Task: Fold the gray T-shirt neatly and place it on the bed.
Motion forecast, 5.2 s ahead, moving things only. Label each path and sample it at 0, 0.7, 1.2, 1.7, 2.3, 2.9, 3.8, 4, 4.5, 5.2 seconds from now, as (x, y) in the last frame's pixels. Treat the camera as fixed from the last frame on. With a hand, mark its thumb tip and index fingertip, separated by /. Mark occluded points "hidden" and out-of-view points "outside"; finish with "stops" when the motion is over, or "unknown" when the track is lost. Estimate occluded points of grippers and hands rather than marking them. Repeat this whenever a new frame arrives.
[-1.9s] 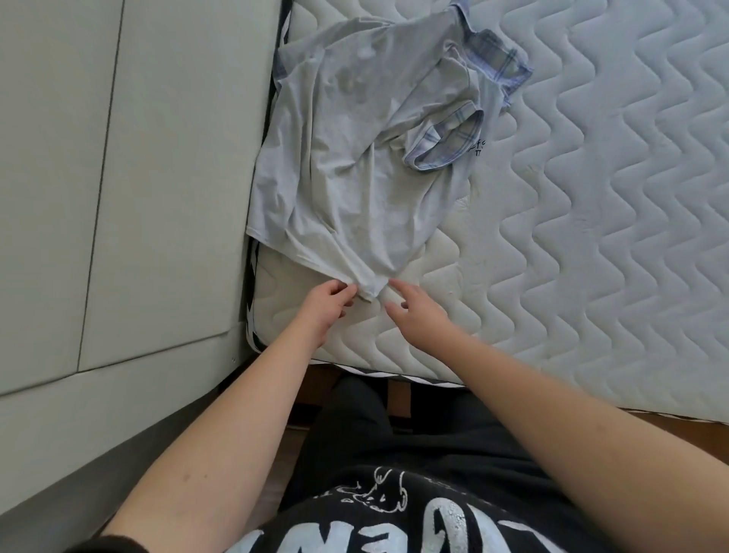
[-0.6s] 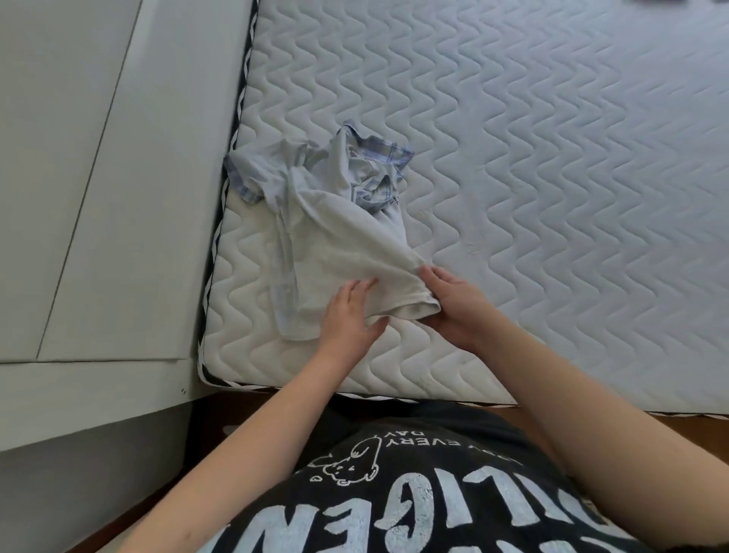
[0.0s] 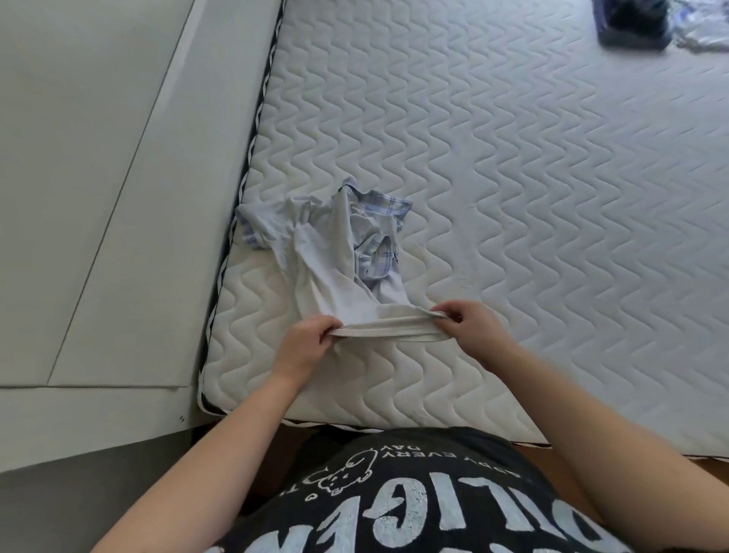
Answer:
gray T-shirt with plaid collar and cuffs: (336, 268) (336, 270) (350, 277) (364, 284) (358, 289) (339, 304) (349, 286) (351, 285) (389, 282) (416, 316)
left hand: (335, 336)/(338, 332) (302, 337)/(305, 319) (274, 336)/(284, 343) (327, 296)/(325, 301) (306, 330)/(310, 293) (225, 339)/(234, 328) (257, 318)/(267, 310) (266, 316)/(271, 309) (313, 285)/(308, 283) (355, 376)/(351, 366)
right hand: (435, 317)/(429, 314) (419, 318)/(422, 320) (458, 293)/(459, 315) (467, 286)/(481, 320) (462, 295)/(452, 294) (511, 311)/(493, 307) (545, 321)/(524, 321) (557, 321)/(539, 319) (601, 315)/(584, 316) (599, 340)/(586, 341)

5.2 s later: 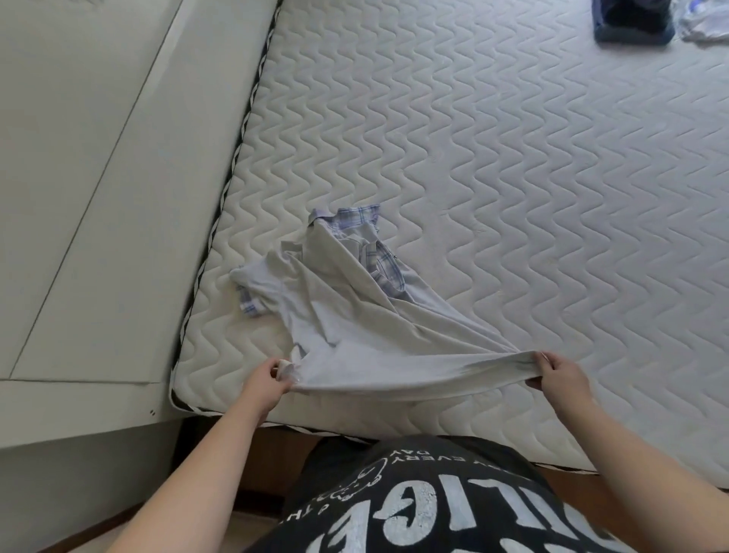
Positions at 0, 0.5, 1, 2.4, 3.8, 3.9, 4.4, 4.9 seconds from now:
gray T-shirt with plaid collar and cuffs: (360, 325) (364, 334) (349, 285) (425, 192) (421, 290) stops
left hand: (293, 381)/(290, 372) (282, 390)/(277, 396) (274, 292)/(287, 287) (288, 227)/(298, 221) (292, 403)/(302, 399) (293, 408)/(301, 402) (322, 372)/(321, 363) (361, 287)/(358, 266)
right hand: (538, 356)/(528, 356) (518, 396)/(514, 412) (518, 253)/(514, 255) (564, 267)/(559, 255) (542, 437)/(551, 441) (538, 440)/(546, 443) (513, 397)/(524, 392) (413, 297)/(426, 277)

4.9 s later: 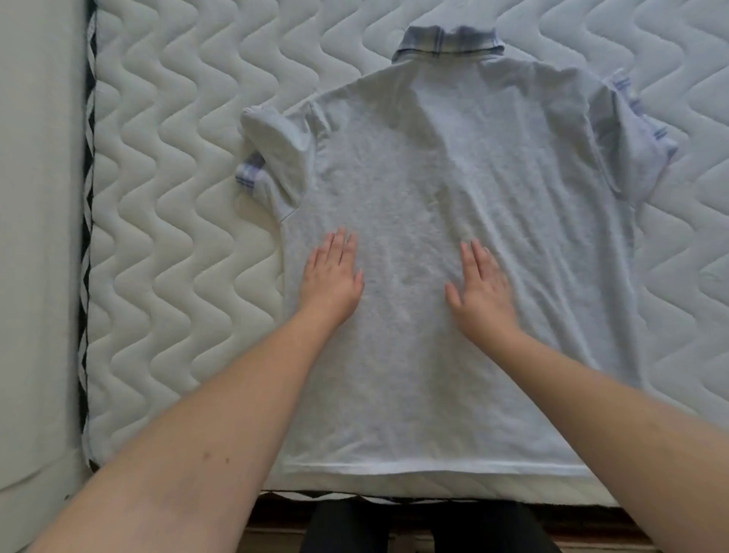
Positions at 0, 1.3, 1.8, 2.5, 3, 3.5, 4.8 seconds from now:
gray T-shirt with plaid collar and cuffs: (456, 257) (456, 257) (440, 264) (435, 254) (438, 254) (424, 243) (464, 268)
left hand: (357, 269)/(346, 231) (268, 173)/(255, 148) (276, 161)/(272, 164) (250, 174)/(225, 155) (232, 154)/(219, 174) (212, 166)/(205, 158) (304, 223)/(303, 210)
right hand: (450, 280)/(468, 241) (328, 147)/(322, 119) (330, 153)/(324, 123) stops

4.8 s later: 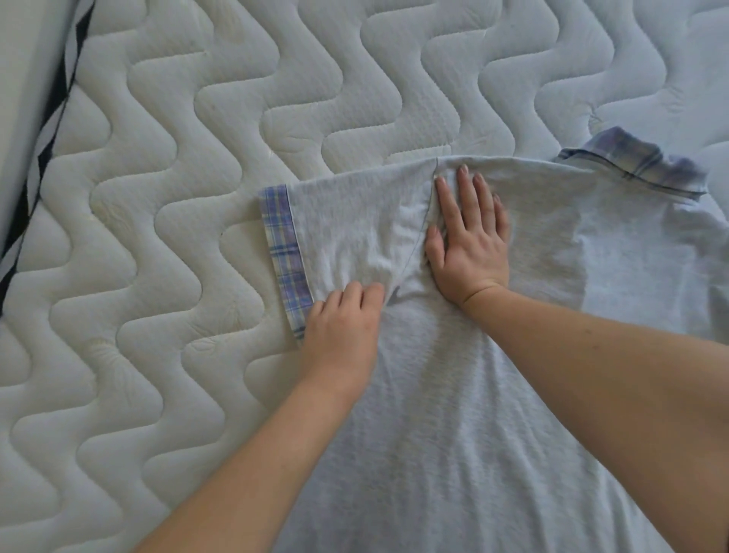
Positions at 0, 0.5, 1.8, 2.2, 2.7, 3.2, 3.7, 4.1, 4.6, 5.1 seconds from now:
gray T-shirt with plaid collar and cuffs: (530, 416) (519, 431) (519, 431) (529, 432) (539, 448) (545, 452) (535, 450) (505, 435) (579, 454) (592, 445)
left hand: (369, 316)/(374, 296) (414, 304)/(391, 253) (697, 326)/(713, 281) (683, 327)/(700, 283) (680, 328)/(700, 288) (685, 327)/(703, 286) (684, 325)/(707, 286) (687, 326)/(705, 285) (680, 329)/(702, 294) (671, 330)/(701, 295)
right hand: (434, 225)/(446, 176) (440, 226)/(448, 179) outside outside outside outside outside outside outside outside

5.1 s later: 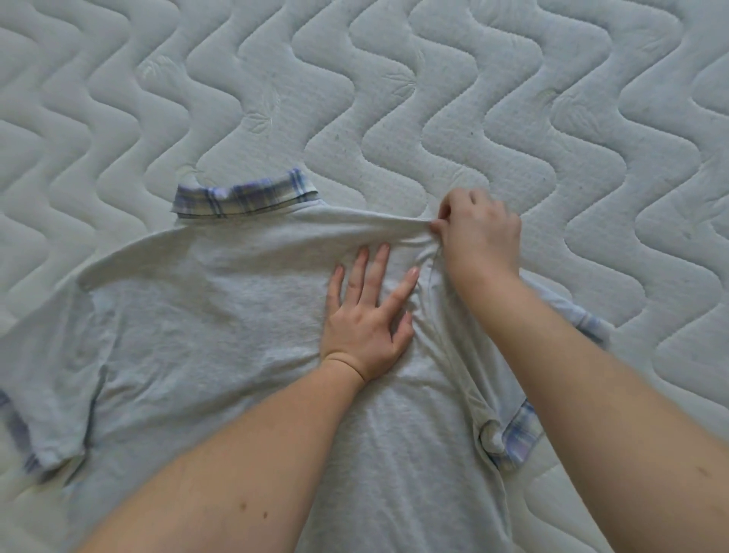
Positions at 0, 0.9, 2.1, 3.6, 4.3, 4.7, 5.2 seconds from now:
gray T-shirt with plaid collar and cuffs: (325, 473) (327, 482) (301, 502) (224, 473) (253, 459) (245, 473) (243, 460)
left hand: (404, 310)/(409, 265) (404, 313)/(412, 265) (459, 256)/(447, 234) (381, 287)/(335, 245) (375, 258)/(358, 239) (351, 230)/(342, 206) (370, 459)/(357, 493)
right hand: (437, 216)/(450, 210) (454, 269)/(483, 247) (470, 414)/(497, 413) (267, 440)/(269, 365) (350, 475)/(364, 424) (351, 459)/(349, 439) (433, 544)/(439, 548)

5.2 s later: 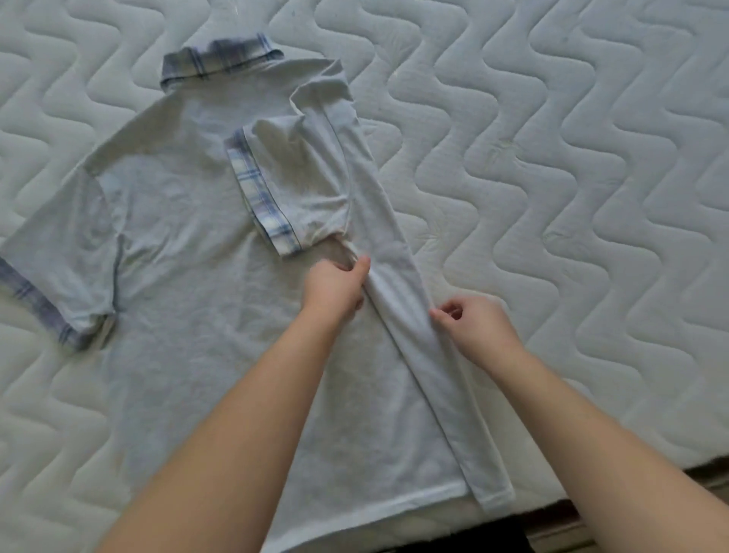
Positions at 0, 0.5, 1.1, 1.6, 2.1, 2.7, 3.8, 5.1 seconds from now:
gray T-shirt with plaid collar and cuffs: (262, 291) (274, 295) (264, 308) (256, 303) (254, 301) (256, 290) (263, 284) (279, 293)
left hand: (367, 255)/(362, 284) (438, 362)/(431, 354) (406, 434)/(404, 430) (397, 473)/(396, 485) (374, 284)/(362, 286) (358, 233)/(348, 243) (317, 131)/(276, 112) (305, 191)/(296, 211)
right hand: (430, 311)/(436, 320) (447, 423)/(471, 388) (437, 443)/(454, 459) (451, 473)/(479, 494) (424, 366)/(437, 344) (393, 295)/(410, 285) (353, 178)/(373, 182) (354, 177)/(369, 192)

